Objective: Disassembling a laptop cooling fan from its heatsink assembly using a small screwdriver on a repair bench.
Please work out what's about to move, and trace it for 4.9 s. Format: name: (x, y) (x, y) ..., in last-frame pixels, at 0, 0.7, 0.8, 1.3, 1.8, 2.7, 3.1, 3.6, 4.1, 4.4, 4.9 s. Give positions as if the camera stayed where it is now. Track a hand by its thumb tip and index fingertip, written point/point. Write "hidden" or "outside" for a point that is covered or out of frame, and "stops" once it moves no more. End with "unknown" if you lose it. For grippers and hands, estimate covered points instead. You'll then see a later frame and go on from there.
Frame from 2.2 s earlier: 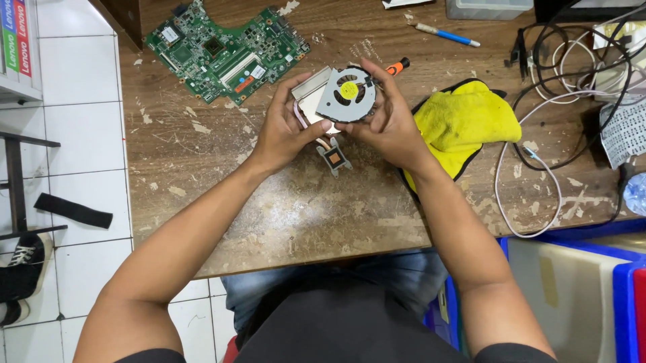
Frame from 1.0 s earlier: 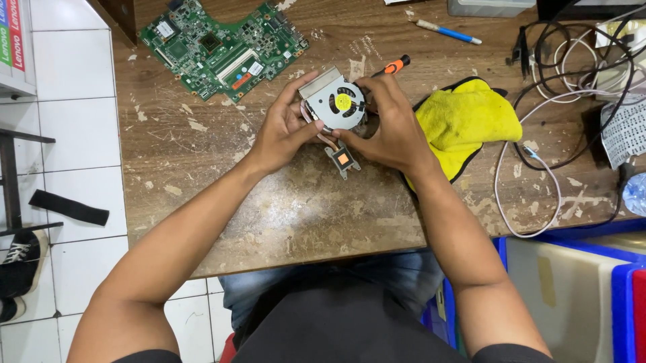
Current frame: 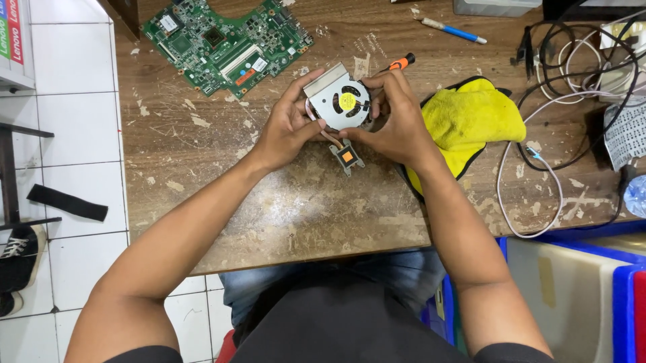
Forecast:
laptop cooling fan with heatsink: (339, 104) (338, 108) (338, 109) (334, 113) (333, 113) (335, 121) stops
left hand: (327, 124)/(323, 69) (325, 118)/(322, 81) (327, 117)/(325, 85) (328, 115)/(329, 98) (331, 115)/(330, 104) (334, 127)/(336, 108) (340, 128)/(340, 101) (338, 132)/(340, 104) stops
right hand: (342, 132)/(366, 85) (359, 120)/(367, 86) (354, 122)/(361, 85) (356, 125)/(359, 92) (349, 125)/(352, 98) (357, 110)/(365, 121) (383, 89)/(375, 78) (363, 109)/(362, 90) (361, 111)/(363, 97) (361, 110)/(362, 97) (362, 109)/(361, 92)

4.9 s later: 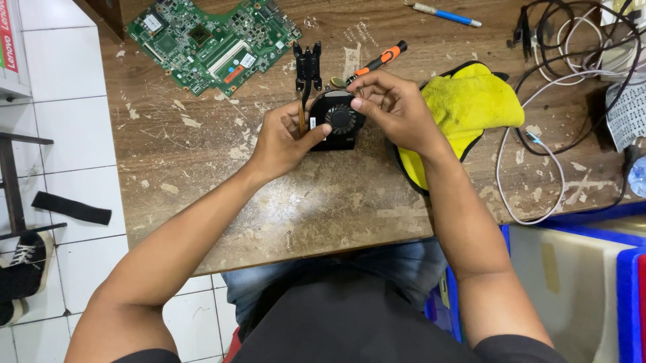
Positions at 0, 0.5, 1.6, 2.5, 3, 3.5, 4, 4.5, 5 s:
laptop cooling fan with heatsink: (332, 116) (328, 120) (316, 121) (293, 133) (247, 101) (266, 113) (279, 127) stops
orange and black screwdriver: (380, 61) (380, 61) (380, 61) (352, 71) (339, 74) (354, 70) (351, 67) (337, 71) (340, 71)
left hand: (330, 128)/(330, 102) (333, 121)/(333, 103) (316, 106)/(315, 105) (291, 119)/(286, 135) (235, 82)/(239, 104) (262, 96)/(248, 122) (277, 108)/(280, 117) (279, 111)/(280, 113) (281, 113)/(279, 113)
right hand: (354, 102)/(352, 85) (345, 108)/(343, 88) (357, 105)/(354, 100) (363, 78)/(360, 67) (346, 84)/(352, 70) (366, 77)/(375, 63) (366, 66)/(395, 45) (353, 76)/(375, 56) (357, 73)/(385, 55)

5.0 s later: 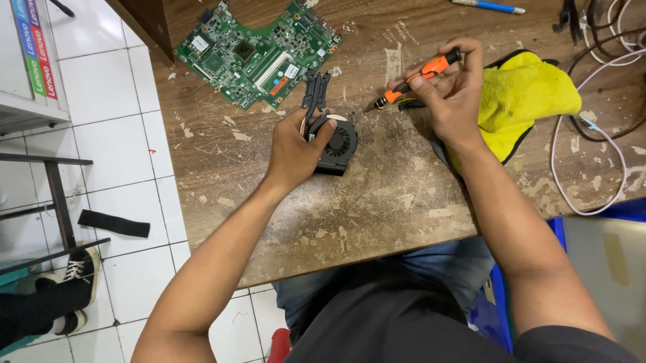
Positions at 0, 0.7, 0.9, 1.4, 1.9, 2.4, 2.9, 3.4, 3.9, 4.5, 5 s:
orange and black screwdriver: (415, 80) (402, 88) (400, 87) (399, 89) (402, 87) (398, 94) (396, 96) (393, 98) (400, 91) (415, 85) (415, 86)
left hand: (333, 122)/(329, 122) (334, 123)/(344, 117) (338, 125)/(345, 119) (350, 133)/(347, 125) (345, 129)/(346, 121) (343, 128)/(345, 118) (342, 126)/(345, 118) (344, 127)/(345, 118) (346, 131)/(347, 119) (342, 128)/(341, 109) (346, 129)/(302, 73)
right hand: (412, 77)/(443, 57) (398, 85)/(422, 56) (396, 85)/(419, 60) (395, 85)/(420, 61) (399, 86)/(426, 63) (393, 97)/(422, 73) (389, 102)/(418, 81) (388, 103)/(414, 85) (397, 90)/(421, 66) (415, 79)/(440, 58) (412, 82)/(441, 58)

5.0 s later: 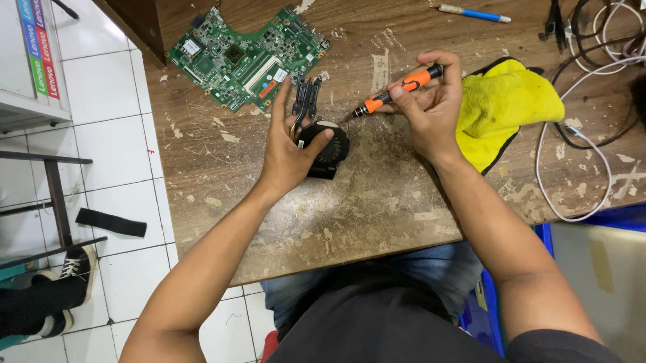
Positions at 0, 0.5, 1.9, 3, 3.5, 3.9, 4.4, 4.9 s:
orange and black screwdriver: (396, 92) (402, 96) (386, 104) (384, 104) (385, 106) (380, 112) (386, 111) (380, 112)
left hand: (331, 132)/(286, 78) (328, 128)/(324, 114) (328, 129)/(322, 115) (329, 128)/(325, 116) (328, 130)/(326, 120) (333, 143)/(334, 128) (333, 135)/(333, 120) (329, 134)/(328, 120)
right hand: (393, 88)/(420, 64) (398, 90)/(440, 68) (383, 112)/(433, 87) (376, 114)/(421, 91) (379, 116)/(422, 95) (376, 121)/(420, 99) (381, 123)/(424, 103) (372, 123)/(414, 104)

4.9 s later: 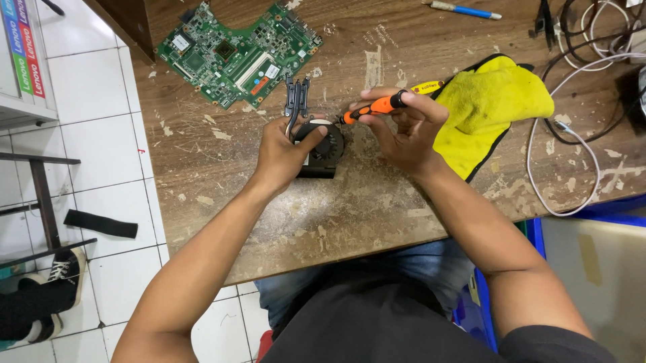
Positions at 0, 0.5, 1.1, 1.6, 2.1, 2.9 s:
orange and black screwdriver: (372, 108) (369, 111) (360, 118) (363, 114) stops
right hand: (365, 119)/(406, 99) (362, 120)/(398, 102) (353, 126)/(380, 113) (355, 125)/(387, 110) (350, 127)/(383, 110) (350, 123)/(385, 105)

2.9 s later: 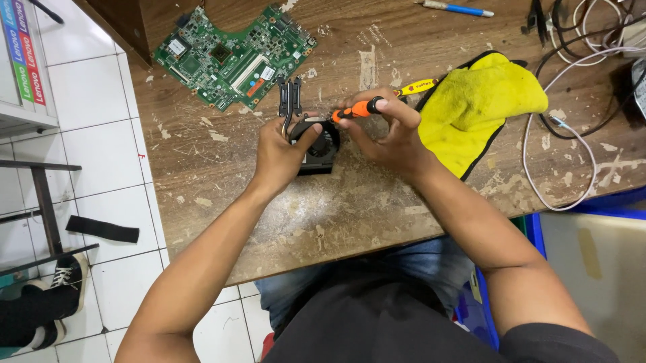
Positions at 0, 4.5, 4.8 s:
laptop cooling fan with heatsink: (313, 141) (310, 153) (313, 156)
orange and black screwdriver: (356, 110) (336, 117) (337, 117)
right hand: (345, 122)/(378, 102) (334, 132)/(349, 105) (336, 133)/(350, 104)

